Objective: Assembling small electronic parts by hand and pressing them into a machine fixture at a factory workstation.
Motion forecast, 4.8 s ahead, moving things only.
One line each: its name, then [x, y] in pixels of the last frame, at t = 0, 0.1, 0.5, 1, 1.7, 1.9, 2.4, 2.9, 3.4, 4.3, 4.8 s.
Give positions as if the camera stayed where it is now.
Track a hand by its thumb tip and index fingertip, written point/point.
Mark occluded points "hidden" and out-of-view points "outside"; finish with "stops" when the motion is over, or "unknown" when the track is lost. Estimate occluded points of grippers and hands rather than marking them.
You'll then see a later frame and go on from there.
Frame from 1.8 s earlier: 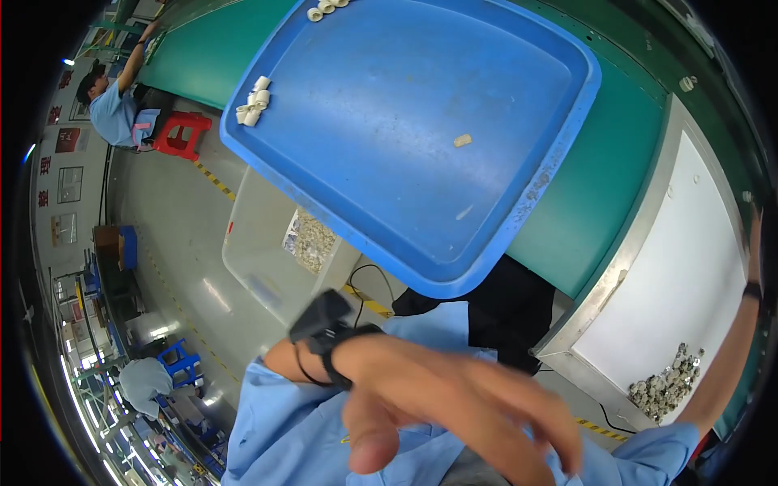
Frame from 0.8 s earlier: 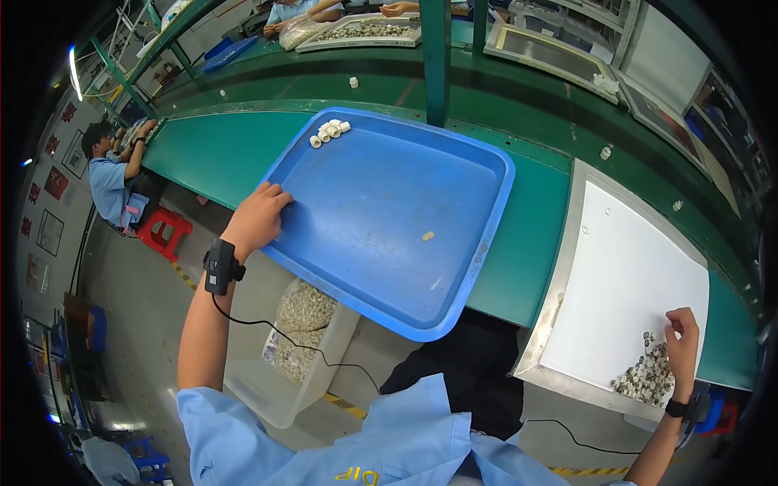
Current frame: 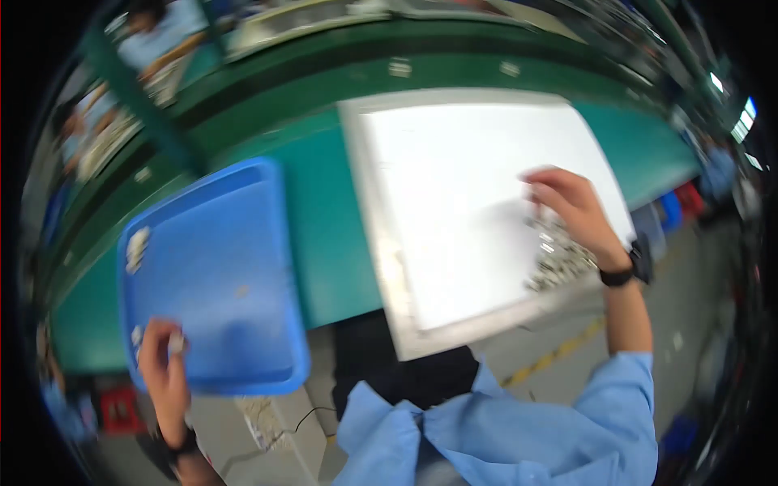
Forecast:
white cylindrical plastic housing: [176, 344] [220, 375] [435, 351] [407, 354] [398, 351] [404, 355] [404, 360] hidden hidden [411, 353] [430, 361]
small switch insert with metal disc: [531, 191] [529, 206] [487, 321] [445, 332] [427, 344] [434, 347] [432, 345] [440, 342] [450, 353] [466, 342] [442, 359]
left hand: [177, 350]/[177, 334] [227, 373]/[234, 367] [474, 361]/[463, 331] [445, 342]/[434, 322] [424, 357]/[420, 327] [429, 359]/[427, 331] [426, 355]/[429, 331] [432, 356]/[434, 323] [440, 372]/[450, 334] [417, 360]/[418, 334] [410, 348]/[433, 350]
right hand: [543, 193]/[530, 186] [539, 204]/[523, 196] [494, 319]/[483, 309] [461, 332]/[455, 316] [446, 352]/[441, 332] [446, 348]/[446, 337] [437, 349]/[434, 328] [441, 351]/[439, 317] [454, 359]/[455, 338] [471, 351]/[471, 330] [453, 367]/[448, 346]

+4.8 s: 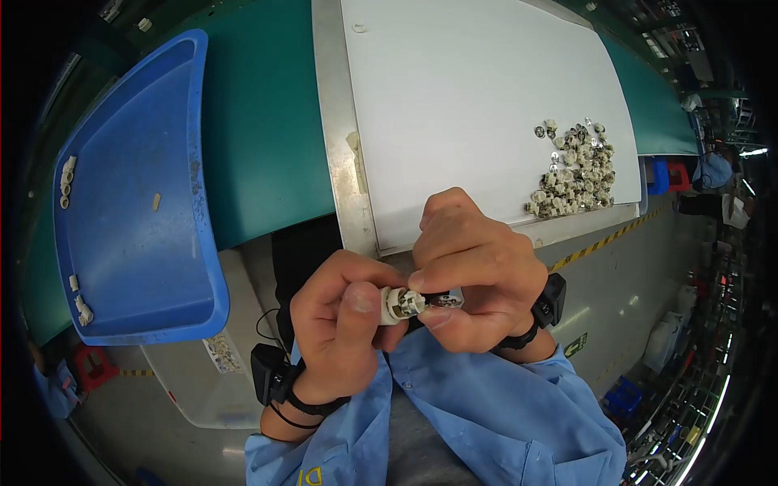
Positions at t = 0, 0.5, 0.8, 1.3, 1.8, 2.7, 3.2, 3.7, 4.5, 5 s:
white cylindrical plastic housing: [391, 305] [395, 311] [397, 310] [404, 310] [409, 309] [401, 310] [395, 309] [398, 313] [380, 309] [376, 308]
small switch insert with metal disc: [411, 303] [412, 310] [412, 310] [418, 311] [420, 308] [410, 296] [400, 290] [400, 294] [380, 293] hidden
left hand: [360, 287]/[396, 283] [364, 286]/[401, 297] [369, 286]/[401, 293] [389, 286]/[406, 295] [398, 281]/[407, 295] [408, 322]/[418, 288] [415, 316]/[411, 277] [419, 315]/[419, 291] [390, 329]/[406, 272] [375, 334]/[417, 283]
right hand: [426, 315]/[421, 283] [424, 321]/[415, 292] [424, 318]/[418, 294] [428, 310]/[425, 299] [426, 312]/[430, 299] [432, 295]/[408, 279] [396, 311]/[414, 277] [406, 331]/[404, 330] [404, 300]/[404, 293] [402, 309]/[388, 323]

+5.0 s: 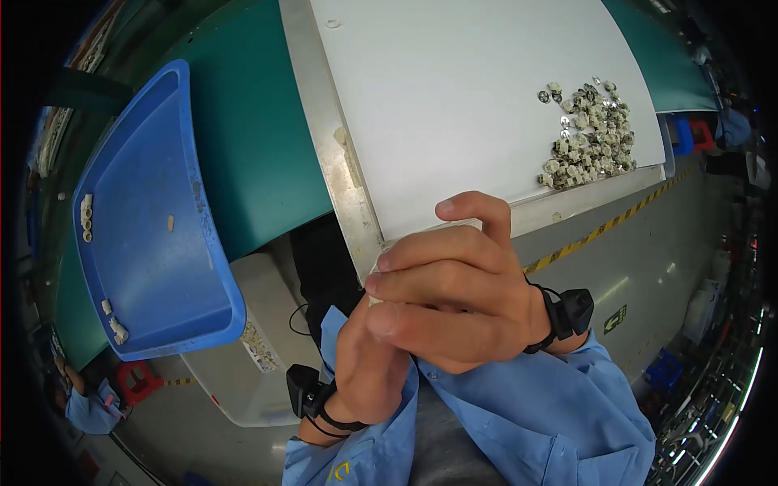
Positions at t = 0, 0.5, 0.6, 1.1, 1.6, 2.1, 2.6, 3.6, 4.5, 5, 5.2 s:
white cylindrical plastic housing: [376, 303] [349, 341] [329, 349] [305, 312] [309, 256] [317, 251] [316, 251] [318, 248] [324, 254] stops
small switch insert with metal disc: hidden hidden hidden [299, 301] [305, 243] [312, 241] [311, 243] [314, 236] [324, 243] stops
left hand: [376, 329]/[422, 272] [331, 347]/[386, 331] [317, 354]/[370, 345] [287, 316]/[325, 323] [289, 254]/[324, 270] [292, 250]/[331, 264] [287, 250]/[323, 260] [292, 247]/[321, 263] [300, 245]/[321, 278] [294, 244]/[318, 272] [295, 245]/[320, 270]
right hand: [402, 302]/[381, 319] [355, 339]/[329, 363] [339, 348]/[315, 365] [313, 321]/[290, 284] [306, 266]/[301, 226] [314, 269]/[311, 231] [313, 270]/[310, 235] [314, 271]/[318, 224] [325, 265]/[318, 219] [321, 271]/[323, 231] [320, 278]/[325, 232]

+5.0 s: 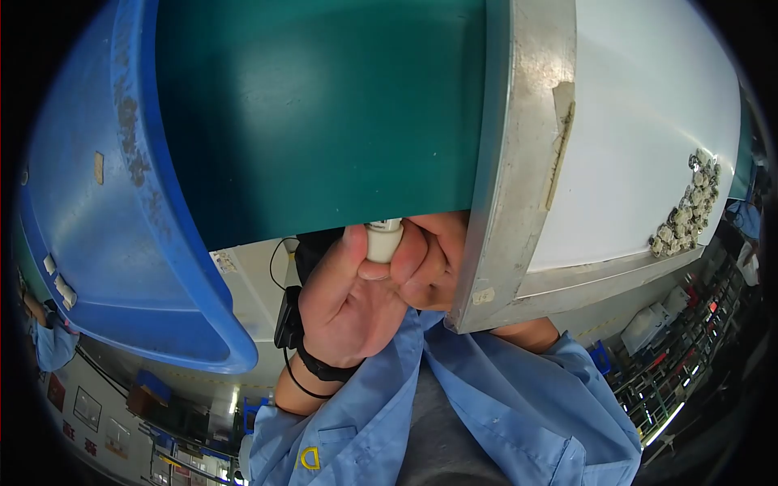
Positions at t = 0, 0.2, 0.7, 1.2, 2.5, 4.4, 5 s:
white cylindrical plastic housing: [383, 243] [382, 237] [360, 372] outside hidden hidden hidden
small switch insert with metal disc: [385, 225] [382, 218] [355, 355] outside hidden hidden hidden
white cylindrical plastic housing: [50, 264] [50, 264] [50, 264] [50, 264] [50, 264] [143, 369] [553, 446]
small switch insert with metal disc: hidden hidden hidden hidden hidden [729, 210] [605, 428]
left hand: [329, 211]/[371, 273] [330, 213]/[374, 269] [341, 400]/[404, 377] [424, 479]/[454, 418] [56, 303]/[57, 297] [135, 342]/[113, 334] [579, 428]/[578, 415]
right hand: [363, 254]/[385, 199] [360, 265]/[384, 197] [378, 408]/[338, 321] [472, 461]/[454, 456] unknown

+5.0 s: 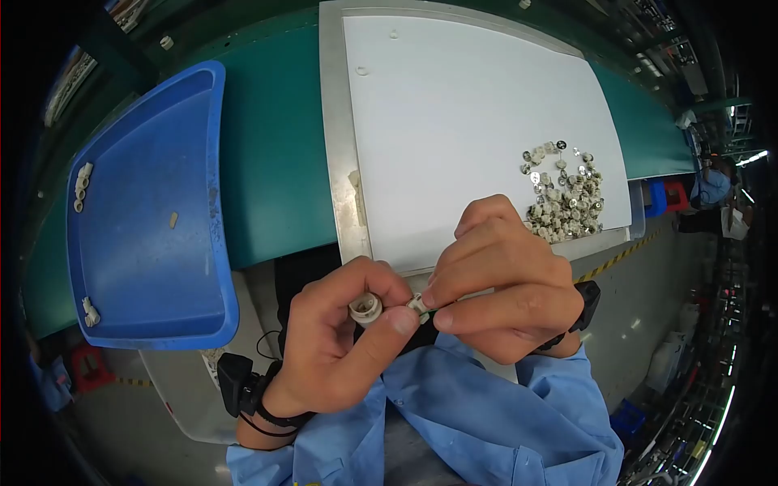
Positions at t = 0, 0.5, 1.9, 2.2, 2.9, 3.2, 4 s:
white cylindrical plastic housing: [366, 309] [347, 315] [335, 311] [338, 314] [368, 293] [356, 293] [383, 309]
small switch insert with metal disc: [418, 306] [400, 307] [386, 304] [389, 295] [409, 288] [407, 284] [396, 310]
left hand: [407, 319]/[403, 311] [399, 320]/[385, 302] [382, 314]/[370, 297] [382, 311]/[372, 292] [372, 311]/[377, 271] [348, 304]/[357, 267] [358, 298]/[383, 287]
right hand: [441, 300]/[448, 308] [410, 311]/[425, 297] [400, 315]/[391, 283] [402, 309]/[393, 282] [420, 300]/[423, 275] [421, 292]/[422, 273] [408, 316]/[405, 301]

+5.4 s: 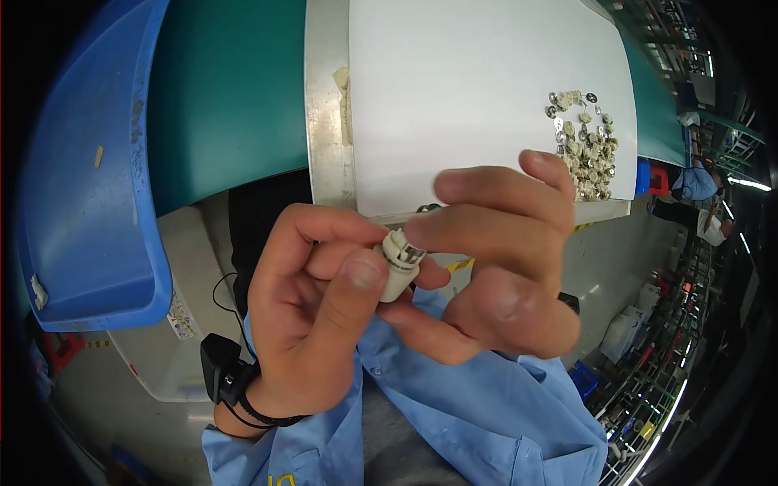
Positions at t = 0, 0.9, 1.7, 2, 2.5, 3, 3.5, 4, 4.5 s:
white cylindrical plastic housing: [394, 272] [369, 304] [334, 341] [329, 347] [338, 349] [379, 276] outside outside hidden
small switch insert with metal disc: [402, 247] [371, 280] [303, 332] [307, 343] [323, 344] [353, 273] outside outside hidden
left hand: [365, 261]/[375, 226] [390, 316]/[397, 272] [262, 345]/[338, 282] [278, 360]/[339, 276] [303, 352]/[359, 276] [325, 334]/[368, 248] [204, 405]/[262, 323] [249, 354]/[293, 315] [49, 326]/[55, 298]
right hand: [382, 294]/[470, 274] [357, 319]/[399, 341] [328, 357]/[331, 315] [342, 341]/[332, 322] [366, 330]/[359, 329] [404, 265]/[394, 220] outside outside [608, 73]/[606, 61]

